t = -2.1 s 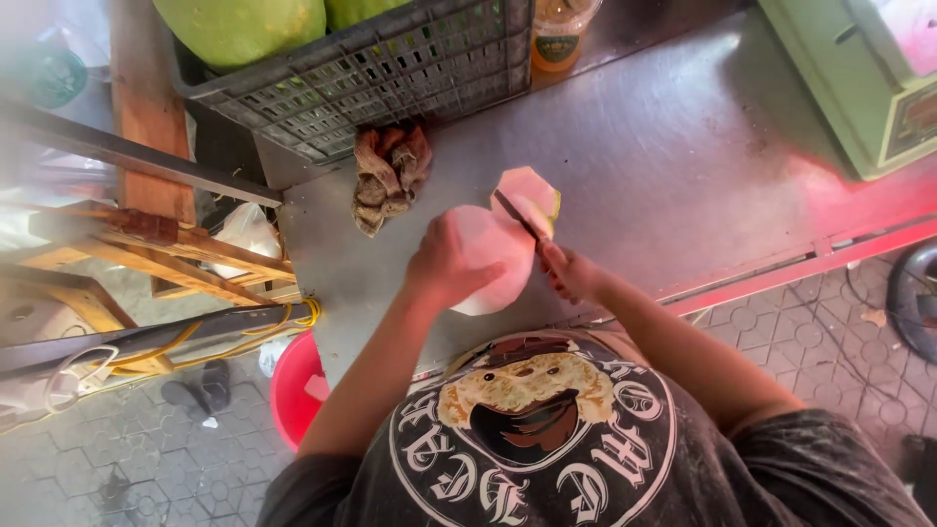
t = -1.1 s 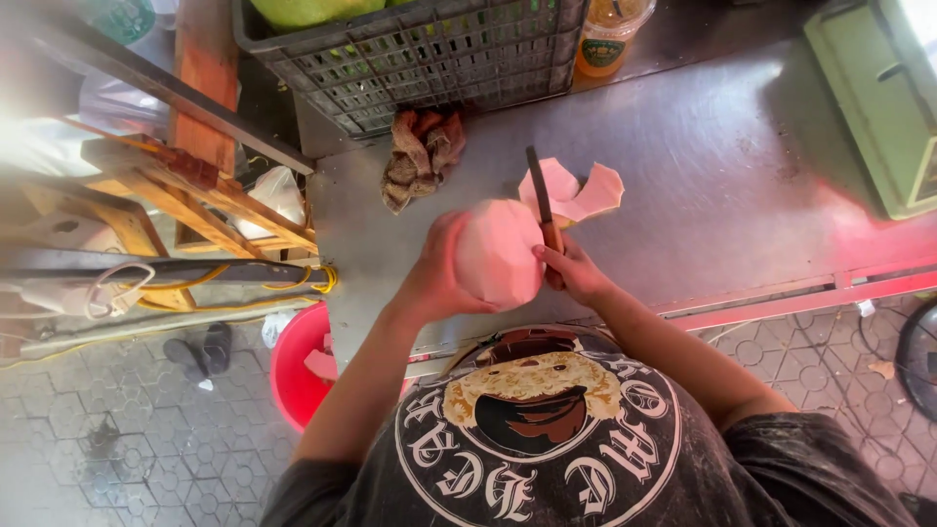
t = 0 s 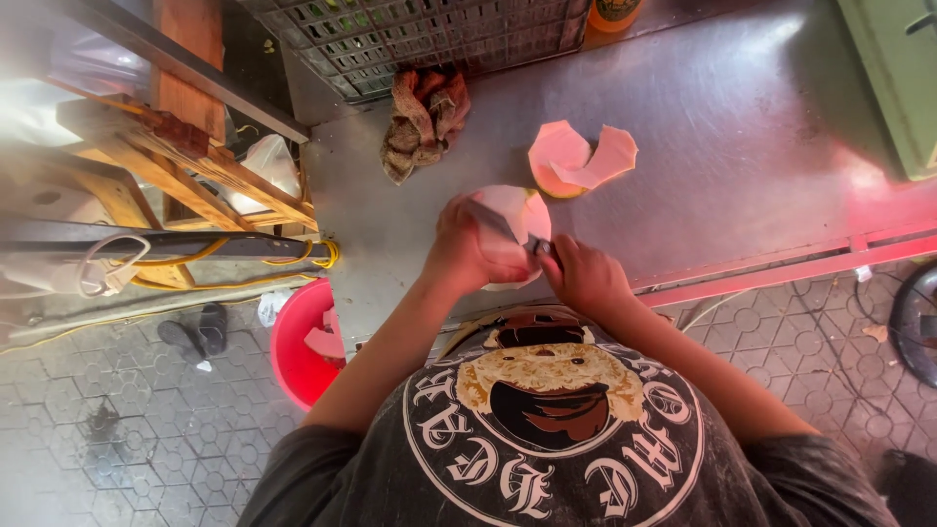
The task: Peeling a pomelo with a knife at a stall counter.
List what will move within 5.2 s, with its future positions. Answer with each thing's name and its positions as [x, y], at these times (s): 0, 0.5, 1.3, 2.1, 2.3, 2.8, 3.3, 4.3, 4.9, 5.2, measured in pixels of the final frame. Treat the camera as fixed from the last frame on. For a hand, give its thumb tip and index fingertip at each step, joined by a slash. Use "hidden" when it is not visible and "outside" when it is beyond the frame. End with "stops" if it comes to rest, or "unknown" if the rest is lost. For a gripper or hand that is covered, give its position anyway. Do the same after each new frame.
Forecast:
peeled pomelo: [505, 234] [503, 241] [497, 249] [472, 211] [472, 209] [474, 213] [472, 215] [470, 223] [476, 212] [474, 211]
wooden-handled knife: [524, 240] [542, 230] hidden [517, 212] [516, 234] [510, 205] [502, 183] [531, 196] [527, 221] [526, 228]
left hand: [524, 275]/[477, 191] [520, 276]/[484, 195] [491, 248]/[450, 203] [494, 242]/[431, 155] [495, 241]/[443, 164] [491, 238]/[442, 169] [490, 238]/[445, 169] [469, 255]/[422, 199] [500, 239]/[454, 160] [494, 235]/[447, 158]
right hand: [544, 261]/[557, 253] [553, 243]/[559, 247] [557, 236]/[550, 257] [538, 236]/[537, 224] [531, 251]/[540, 240] [523, 219]/[534, 215] [517, 194]/[517, 197] [511, 216]/[514, 179] [547, 247]/[548, 238] [541, 249]/[545, 244]

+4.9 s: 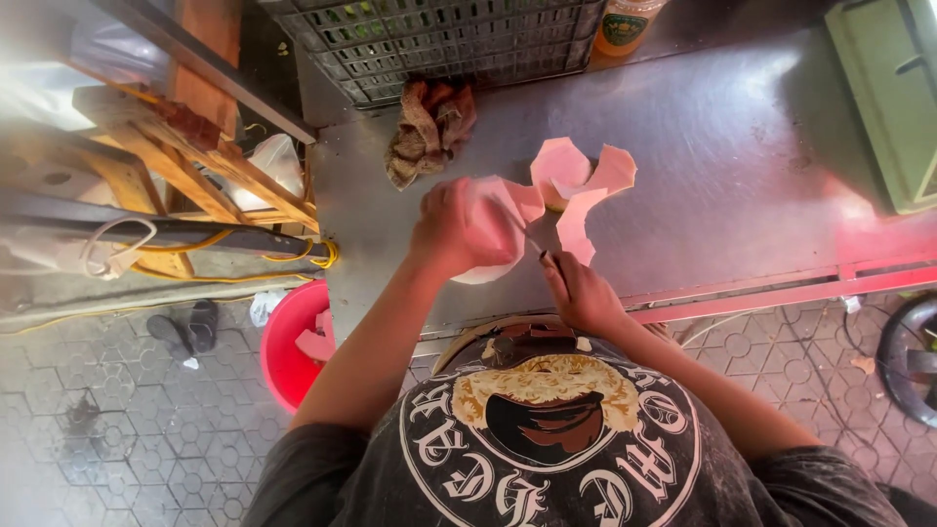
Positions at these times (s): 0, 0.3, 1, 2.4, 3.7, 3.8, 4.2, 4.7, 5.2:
peeled pomelo: [483, 230] [481, 228] [479, 235] [513, 230] [547, 238] [554, 236] [564, 236] [560, 234] [556, 231]
wooden-handled knife: [533, 242] [531, 248] [526, 228] [620, 206] [621, 237] [598, 257] [582, 280] [596, 264] [596, 235]
left hand: [505, 258]/[465, 178] [499, 253]/[458, 175] [491, 253]/[463, 179] [565, 254]/[585, 213] [527, 283]/[493, 208] [539, 286]/[508, 190] [573, 288]/[526, 197] [564, 278]/[530, 197] [568, 277]/[526, 199]
right hand: [551, 269]/[552, 260] [545, 270]/[549, 265] [533, 243]/[531, 243] [634, 205]/[615, 231] [614, 231]/[612, 226] [608, 276]/[611, 267] [593, 304]/[606, 283] [611, 290]/[626, 279] [606, 253]/[624, 249]

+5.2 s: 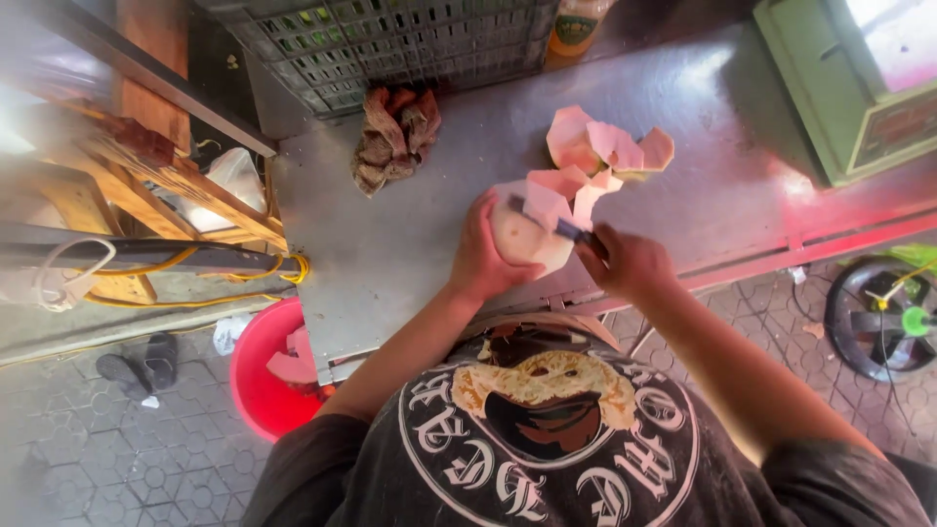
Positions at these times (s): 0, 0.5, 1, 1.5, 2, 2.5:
peeled pomelo: [529, 228] [532, 238] [533, 226] [520, 222] [492, 233] [470, 230]
wooden-handled knife: [567, 230] [611, 221] [576, 248] [602, 229] [587, 211] [587, 198]
left hand: [544, 273]/[496, 199] [541, 279]/[496, 201] [535, 267]/[507, 181] [502, 269]/[504, 177] [474, 281]/[466, 186] [489, 265]/[413, 220]
right hand: [578, 246]/[595, 241] [626, 214]/[592, 237] [594, 281]/[586, 236] [598, 247]/[616, 217] [595, 235]/[604, 202] [593, 227]/[593, 206]

